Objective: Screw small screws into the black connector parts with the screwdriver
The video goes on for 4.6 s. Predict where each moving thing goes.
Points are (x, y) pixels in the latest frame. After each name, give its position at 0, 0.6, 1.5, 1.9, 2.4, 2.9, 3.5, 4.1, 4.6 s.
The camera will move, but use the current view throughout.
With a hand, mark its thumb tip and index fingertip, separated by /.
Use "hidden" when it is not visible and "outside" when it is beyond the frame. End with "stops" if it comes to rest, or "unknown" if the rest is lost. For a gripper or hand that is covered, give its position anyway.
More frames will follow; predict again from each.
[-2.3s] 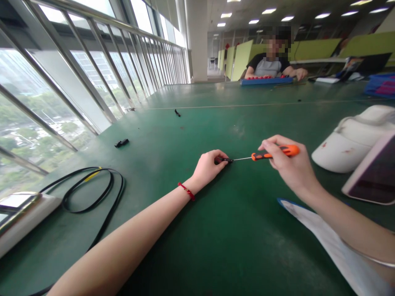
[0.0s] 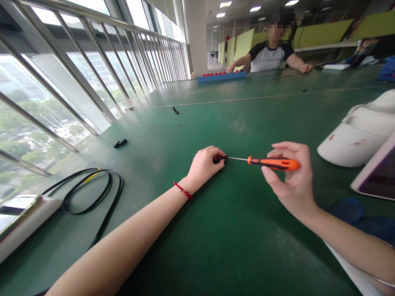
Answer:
orange and black screwdriver: (264, 162) (264, 166) (264, 170) (263, 169) (264, 163) (264, 167) (263, 171) (261, 175) (259, 175)
right hand: (261, 167)/(271, 152) (259, 166)/(266, 157) (256, 167)/(259, 161) (256, 168)/(259, 162) (259, 168)/(267, 153) (258, 168)/(261, 160) (258, 170)/(256, 172) (258, 176)/(254, 176) (254, 177)/(250, 176)

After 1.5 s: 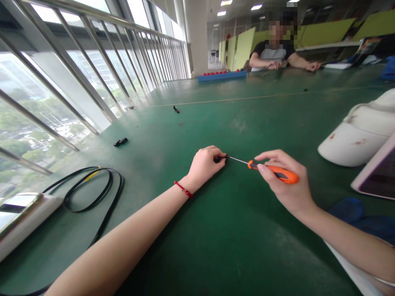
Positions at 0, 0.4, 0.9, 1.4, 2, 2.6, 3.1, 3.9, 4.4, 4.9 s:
orange and black screwdriver: (264, 169) (263, 168) (264, 162) (264, 166) (263, 170) (261, 174) (259, 174) (258, 176) (257, 166) (258, 176)
right hand: (256, 166)/(259, 159) (256, 167)/(259, 161) (259, 166)/(267, 152) (258, 167)/(261, 159) (258, 169)/(257, 171) (258, 174)/(254, 174) (254, 176)/(250, 175) (251, 179)/(251, 169) (254, 177)/(260, 159) (250, 177)/(251, 168)

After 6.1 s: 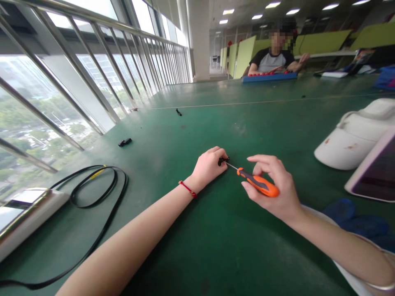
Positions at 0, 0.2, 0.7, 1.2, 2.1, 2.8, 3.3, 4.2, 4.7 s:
orange and black screwdriver: (252, 179) (252, 171) (261, 164) (254, 163) (244, 167) (246, 167) (249, 155) (243, 160) (251, 152)
small black connector part: (223, 161) (223, 161) (220, 158) (221, 157) (221, 157) (224, 155) (227, 161) (231, 169) (225, 159)
left hand: (222, 163)/(226, 162) (222, 163)/(227, 162) (223, 161)/(226, 158) (225, 157)/(224, 158) (224, 156)/(225, 157) (223, 152)/(224, 153) (230, 166)/(230, 165) (232, 174)/(233, 172) (222, 163)/(223, 163)
right hand: (245, 180)/(249, 165) (247, 178)/(251, 161) (256, 165)/(254, 163) (246, 169)/(244, 164) (235, 177)/(241, 151) (236, 177)/(243, 148) (245, 165)/(239, 162) (240, 172)/(237, 172) (247, 166)/(241, 159)

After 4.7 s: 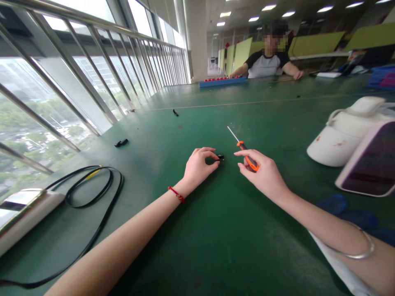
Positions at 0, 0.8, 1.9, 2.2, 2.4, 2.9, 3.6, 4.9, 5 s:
orange and black screwdriver: (244, 150) (240, 156) (239, 158) (238, 158) (238, 158) (238, 158) (248, 159) (250, 170) (250, 170)
small black connector part: (220, 158) (132, 147) (130, 155) (130, 155) (130, 155) (131, 155) (206, 148) (214, 152) (214, 152)
left hand: (217, 162)/(218, 162) (132, 152)/(130, 150) (131, 157)/(128, 155) (129, 157)/(126, 155) (129, 158)/(127, 155) (132, 157)/(129, 154) (209, 152)/(208, 148) (217, 155)/(217, 147) (217, 155)/(217, 147)
right hand: (241, 165)/(235, 158) (239, 168)/(232, 164) (238, 169)/(231, 165) (238, 170)/(231, 165) (238, 170)/(231, 165) (238, 170)/(230, 165) (243, 164)/(239, 159) (246, 174)/(243, 171) (247, 175)/(243, 171)

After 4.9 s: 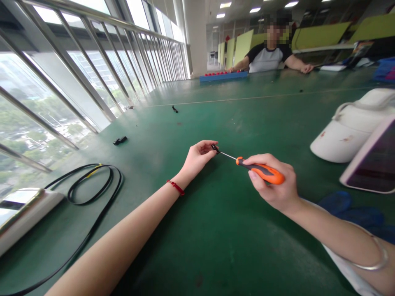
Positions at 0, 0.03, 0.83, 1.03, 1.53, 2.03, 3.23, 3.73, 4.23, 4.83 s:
orange and black screwdriver: (252, 167) (252, 167) (253, 166) (251, 165) (250, 165) (253, 159) stops
small black connector part: (215, 149) (215, 149) (215, 148) (214, 149) (216, 152) (214, 155) stops
left hand: (217, 152)/(218, 144) (217, 151)/(218, 143) (216, 152)/(218, 144) (217, 152)/(217, 145) (220, 154)/(219, 151) (218, 157)/(219, 156) (218, 158)/(219, 157) stops
right hand: (249, 171)/(245, 168) (249, 172)/(245, 168) (250, 171)/(245, 167) (249, 171)/(245, 167) (247, 168)/(245, 166) (255, 150)/(250, 161) (259, 152)/(252, 160) (260, 151)/(252, 160) (257, 153)/(260, 150) (253, 157)/(257, 156)

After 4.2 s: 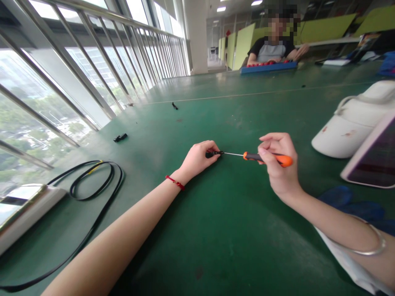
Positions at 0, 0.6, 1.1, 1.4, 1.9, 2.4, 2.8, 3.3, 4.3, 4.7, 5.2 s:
orange and black screwdriver: (258, 158) (255, 156) (255, 160) (255, 157) (254, 161) (253, 163) (253, 163) (252, 155) (262, 175) (250, 143) (253, 159)
right hand: (257, 148)/(260, 146) (253, 153)/(257, 151) (251, 155)/(252, 162) (251, 156)/(255, 147) (249, 158)/(252, 154) (246, 161)/(248, 161) (245, 161)/(248, 158) (248, 160)/(253, 148) (253, 172)/(254, 170) (243, 138)/(243, 145) (248, 154)/(246, 159)

